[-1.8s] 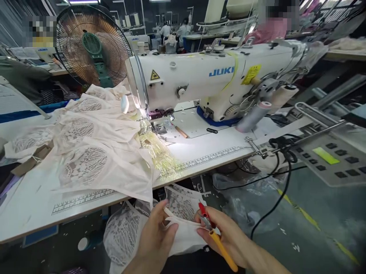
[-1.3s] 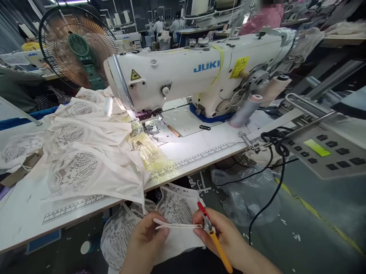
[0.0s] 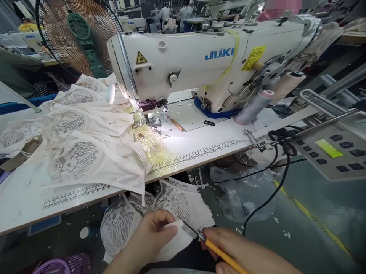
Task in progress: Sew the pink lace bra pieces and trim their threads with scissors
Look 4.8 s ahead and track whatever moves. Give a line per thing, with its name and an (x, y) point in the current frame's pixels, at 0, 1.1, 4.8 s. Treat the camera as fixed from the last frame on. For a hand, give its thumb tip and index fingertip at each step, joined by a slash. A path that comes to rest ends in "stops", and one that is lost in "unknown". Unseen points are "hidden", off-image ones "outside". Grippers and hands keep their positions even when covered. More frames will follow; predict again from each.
pink lace bra piece: (91, 164) (91, 164) (154, 269)
left hand: (181, 226)/(174, 231) (175, 221)/(170, 226) (153, 258)/(138, 269)
right hand: (217, 272)/(213, 256) (191, 241)/(191, 228) unknown

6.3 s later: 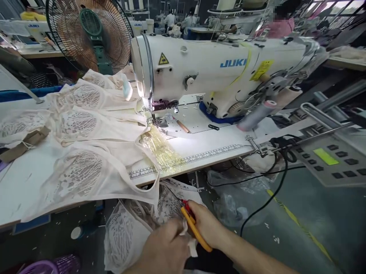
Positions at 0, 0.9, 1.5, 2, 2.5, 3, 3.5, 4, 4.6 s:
scissors with orange and red handles: (188, 214) (207, 217) (205, 230) (210, 224) (204, 230) (204, 220) (204, 242) (202, 240) (208, 235)
pink lace bra piece: (186, 242) (178, 236) (178, 234) (180, 238) (186, 234) (184, 244) (176, 240) (175, 240) (177, 236)
left hand: (186, 241)/(190, 251) (166, 219)/(157, 201) (169, 219)/(165, 224) (168, 220)/(168, 225) (174, 232)/(180, 218) (192, 235)/(188, 242) (182, 222)/(178, 230) (180, 220)/(174, 232) (178, 220)/(175, 228)
right hand: (181, 221)/(190, 217) (195, 231)/(194, 226) (191, 226)/(206, 231) (195, 229)/(201, 235) (191, 241)/(208, 236) (194, 234)/(195, 231) (209, 269)/(213, 254) (201, 265)/(217, 253) (195, 241)/(207, 237)

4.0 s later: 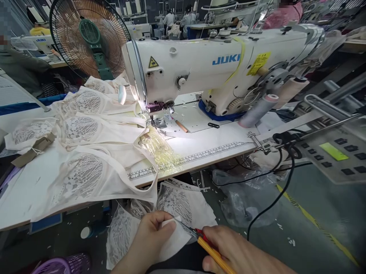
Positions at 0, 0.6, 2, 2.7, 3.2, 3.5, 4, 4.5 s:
scissors with orange and red handles: (202, 241) (206, 235) (221, 193) (190, 191) (185, 205) (182, 213) (177, 227) (181, 223)
pink lace bra piece: (173, 240) (175, 237) (158, 230) hidden hidden hidden hidden hidden
pink lace bra piece: (91, 175) (91, 175) (91, 175) (96, 229) (153, 241) (155, 256) (144, 269) (141, 271)
left hand: (178, 221)/(173, 232) (176, 221)/(174, 228) (96, 203)/(103, 192) unknown
right hand: (200, 266)/(217, 254) (192, 242)/(205, 237) (195, 191)/(196, 187) (170, 203)/(177, 201) unknown

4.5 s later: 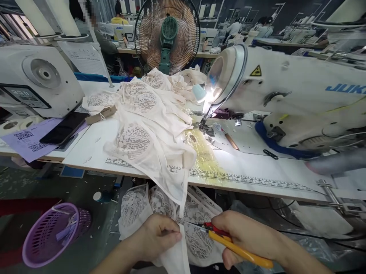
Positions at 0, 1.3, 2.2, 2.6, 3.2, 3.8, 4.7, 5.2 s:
scissors with orange and red handles: (216, 234) (253, 257) (256, 268) (256, 261) (243, 268) (246, 269) (241, 260) (234, 259)
pink lace bra piece: (172, 255) (215, 243) (246, 262) (223, 250) (215, 247) (216, 248) (222, 245) (214, 247)
left hand: (182, 236)/(178, 249) (201, 222)/(197, 200) (228, 255)/(241, 253) (224, 244)/(215, 248) (214, 233)/(207, 237) (217, 235)/(209, 238) (221, 233)/(213, 232) (210, 226)/(203, 228)
right hand: (219, 261)/(233, 239) (232, 243)/(234, 246) (239, 258)/(248, 267) outside/(241, 265) outside outside (229, 269)/outside (227, 252)/(233, 257)

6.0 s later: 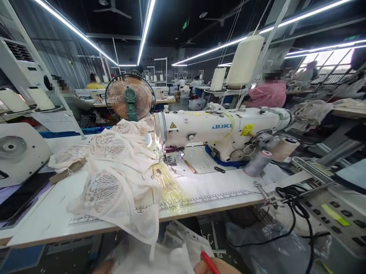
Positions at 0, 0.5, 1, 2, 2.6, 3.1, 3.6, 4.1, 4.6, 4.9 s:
scissors with orange and red handles: hidden hidden hidden (161, 188) (162, 198) outside outside (181, 271) stops
pink lace bra piece: hidden hidden outside (129, 259) (129, 259) hidden hidden hidden hidden hidden
pink lace bra piece: (117, 198) (117, 198) (117, 198) (123, 198) (83, 240) outside outside outside stops

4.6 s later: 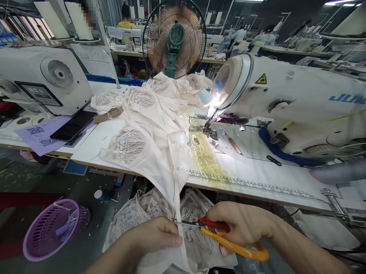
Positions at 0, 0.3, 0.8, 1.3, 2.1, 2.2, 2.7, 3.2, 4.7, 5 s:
scissors with orange and red handles: (213, 230) (213, 230) (209, 234) (230, 248) (225, 234) (238, 243) (236, 256) (232, 255) (241, 260) (246, 251)
pink lace bra piece: (169, 257) (166, 257) (183, 261) (191, 244) (198, 248) (198, 249) (189, 244) (191, 248) (201, 263) (195, 247)
left hand: (185, 242)/(173, 252) (186, 243)/(170, 251) (191, 251)/(185, 270) (203, 243)/(204, 248) (209, 254)/(210, 259) (204, 239)/(206, 246) (193, 227)/(193, 228) (201, 235)/(192, 234) (217, 251)/(220, 256) (226, 242)/(211, 244)
right hand: (221, 256)/(229, 233) (219, 258)/(229, 232) (201, 245)/(213, 251) (217, 253)/(230, 251) (212, 246)/(214, 233) (224, 260)/(221, 240) (218, 245)/(222, 251) (218, 250)/(213, 242) (227, 260)/(239, 263) (235, 264)/(238, 259)

